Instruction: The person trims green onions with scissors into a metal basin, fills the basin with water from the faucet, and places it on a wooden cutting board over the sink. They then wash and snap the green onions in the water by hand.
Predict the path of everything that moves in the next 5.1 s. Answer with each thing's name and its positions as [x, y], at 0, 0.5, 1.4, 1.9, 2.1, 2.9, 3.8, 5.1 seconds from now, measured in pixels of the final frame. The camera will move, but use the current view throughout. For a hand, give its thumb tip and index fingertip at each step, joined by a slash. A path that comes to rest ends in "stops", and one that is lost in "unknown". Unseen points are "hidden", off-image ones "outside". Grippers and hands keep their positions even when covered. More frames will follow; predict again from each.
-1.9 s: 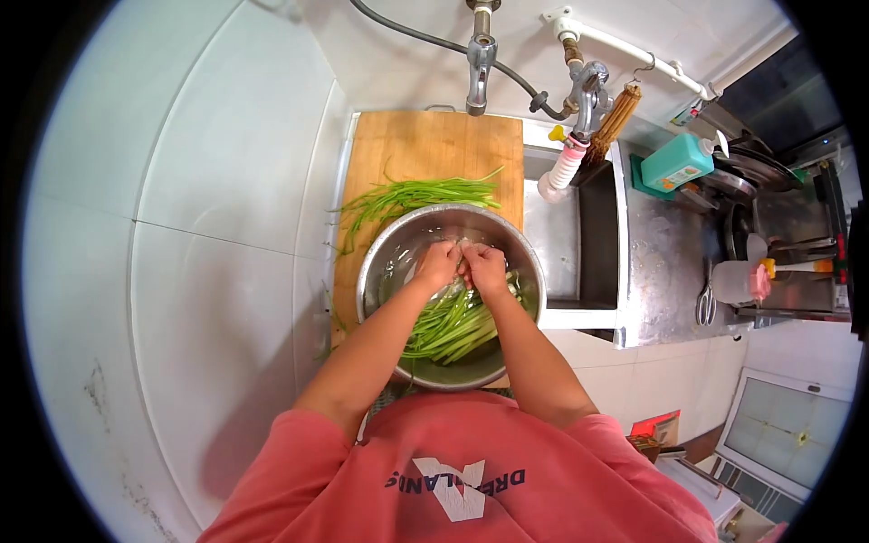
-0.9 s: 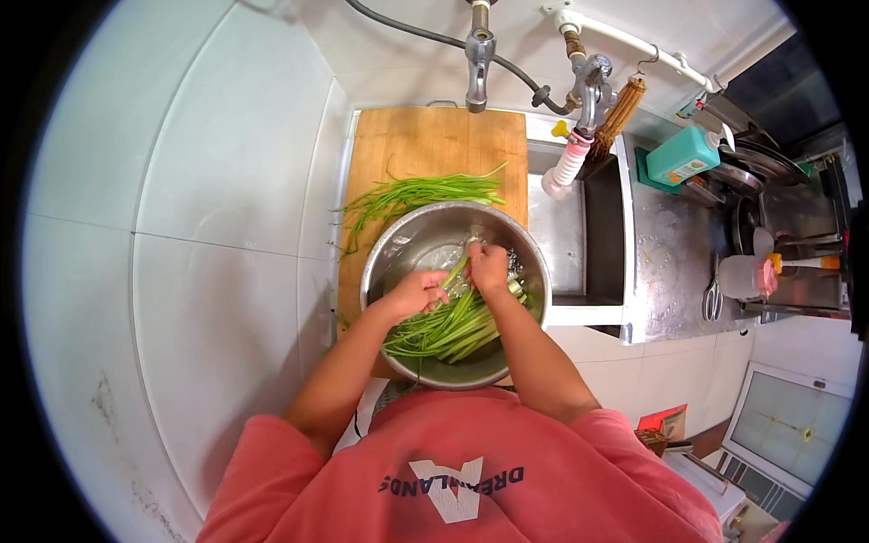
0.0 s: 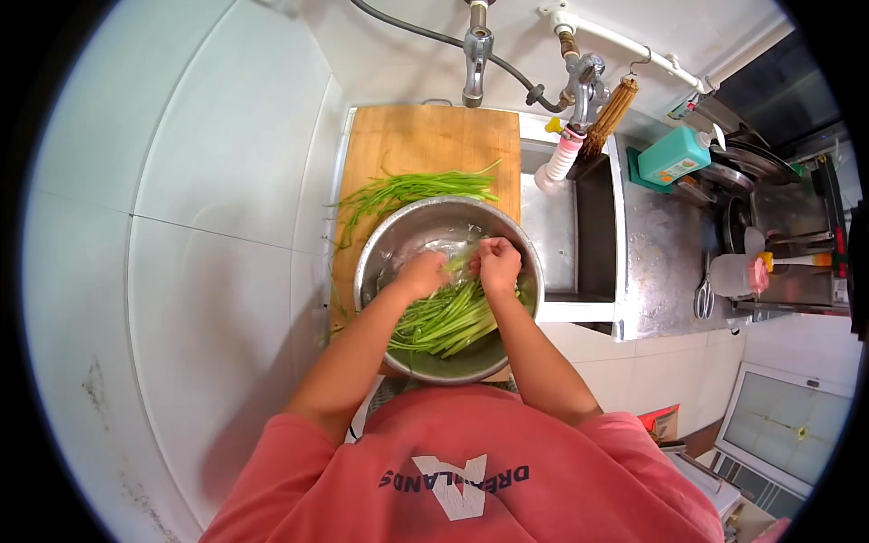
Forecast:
small bunch of green onions: [455, 266] [438, 252] [438, 249] [436, 249] [438, 251] [441, 251] [435, 243] [430, 254]
left hand: [449, 281]/[438, 275] [446, 262]/[447, 269] [443, 262]/[446, 263] [440, 263]/[442, 258] [438, 264]/[438, 260] [445, 260]/[441, 261] [430, 255]/[423, 253] [439, 268]/[443, 265]
right hand: [482, 241]/[479, 248] [463, 250]/[463, 245] [447, 260]/[460, 249] [449, 261]/[460, 246] [448, 262]/[459, 245] [454, 261]/[459, 259] [460, 254]/[462, 254] [455, 247]/[456, 254]

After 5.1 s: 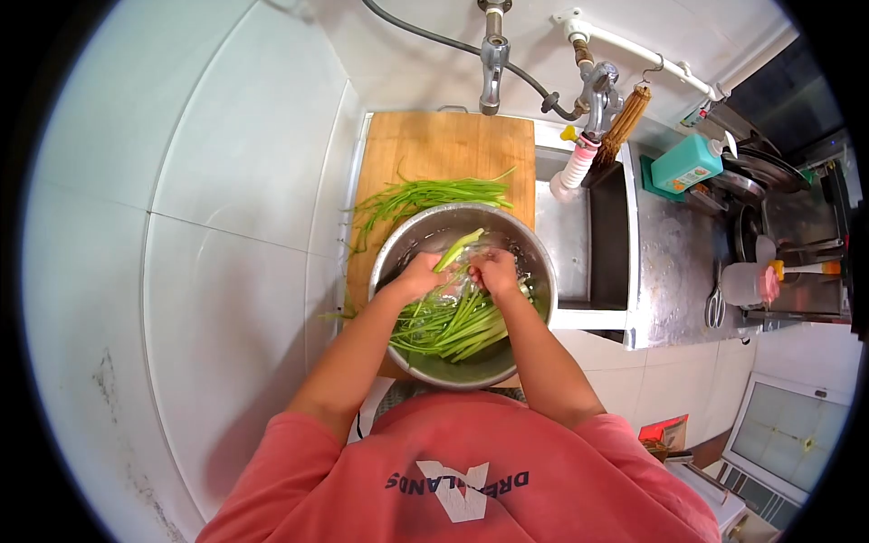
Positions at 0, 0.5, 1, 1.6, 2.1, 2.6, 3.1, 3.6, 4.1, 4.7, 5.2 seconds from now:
small bunch of green onions: [445, 259] [443, 273] [444, 267] [441, 282] [450, 269] [445, 275] [436, 259] [446, 267] [447, 263] stops
left hand: [454, 274]/[458, 270] [453, 289]/[452, 289] [457, 277]/[456, 279] [434, 295]/[431, 299] [450, 277]/[440, 264] [439, 286]/[436, 271] [445, 280]/[439, 269] [436, 281]/[428, 268] [438, 275]/[430, 265] [445, 266]/[439, 255] [454, 264]/[444, 263]
right hand: [470, 254]/[471, 260] [468, 265]/[474, 266] [467, 258]/[466, 274] [478, 255]/[474, 258] [473, 260]/[474, 264] [467, 270]/[468, 259] [476, 269]/[477, 264] [483, 269]/[478, 256] [488, 259]/[485, 244] [486, 273]/[479, 269] [472, 266]/[475, 269]

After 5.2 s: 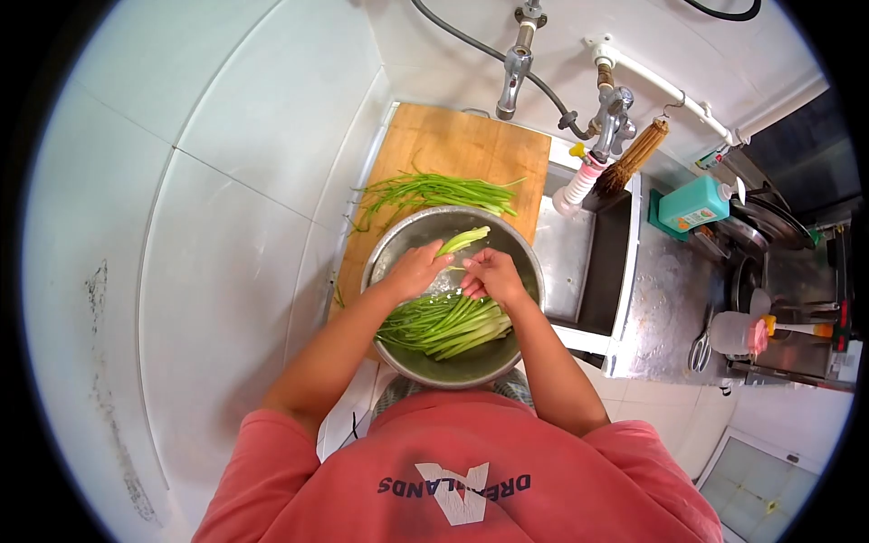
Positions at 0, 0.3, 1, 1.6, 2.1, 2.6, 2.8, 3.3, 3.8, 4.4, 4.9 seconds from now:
small bunch of green onions: [444, 248] [446, 254] [458, 240] [461, 198] hidden hidden hidden hidden hidden hidden hidden
large bunch of green onions: [445, 326] [445, 326] [445, 326] [445, 326] [454, 322] [465, 317] [467, 316] [463, 314] [450, 316] [446, 324] [446, 324]
few green onion stalks: hidden hidden hidden hidden [457, 278] [472, 264] [475, 268] [460, 256] [460, 264] [444, 255] [461, 261]
left hand: [449, 257]/[439, 255] [451, 268]/[446, 261] [451, 249]/[446, 238] [463, 198]/[457, 191] [452, 314]/[443, 287] [457, 317]/[459, 269] [458, 322]/[467, 277] [457, 304]/[454, 282] [451, 286]/[446, 282] [426, 276]/[426, 256] [463, 272]/[459, 272]
right hand: [465, 262]/[468, 266] [464, 255]/[462, 261] [474, 235]/[470, 242] [493, 278]/[503, 271] [473, 260]/[476, 255] [507, 288]/[509, 282] [501, 322]/[502, 316] [490, 296]/[493, 285] [485, 270]/[497, 273] [476, 263]/[483, 270] [483, 259]/[487, 268]

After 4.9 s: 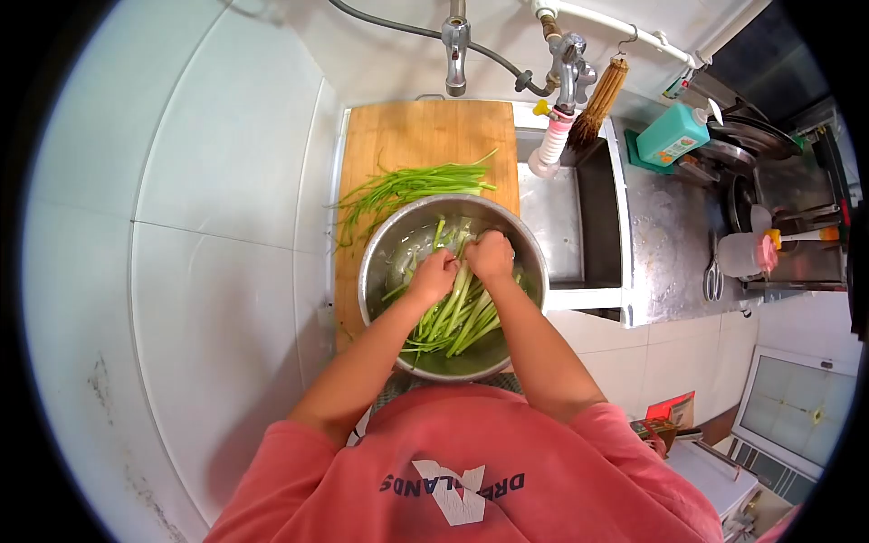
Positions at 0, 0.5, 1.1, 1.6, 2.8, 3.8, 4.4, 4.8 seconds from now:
left hand: [456, 261]/[452, 262] [459, 247]/[454, 249] [450, 255]/[451, 254] [437, 270]/[441, 273] [447, 263]/[441, 249] [443, 249]/[445, 254] [444, 262]/[448, 271] [443, 243]/[443, 254]
right hand: [473, 242]/[480, 250] [472, 239]/[472, 255] [473, 242]/[472, 251] [468, 240]/[473, 246] [469, 244]/[472, 249] [464, 243]/[481, 239] [466, 237]/[471, 240] [451, 236]/[453, 244]

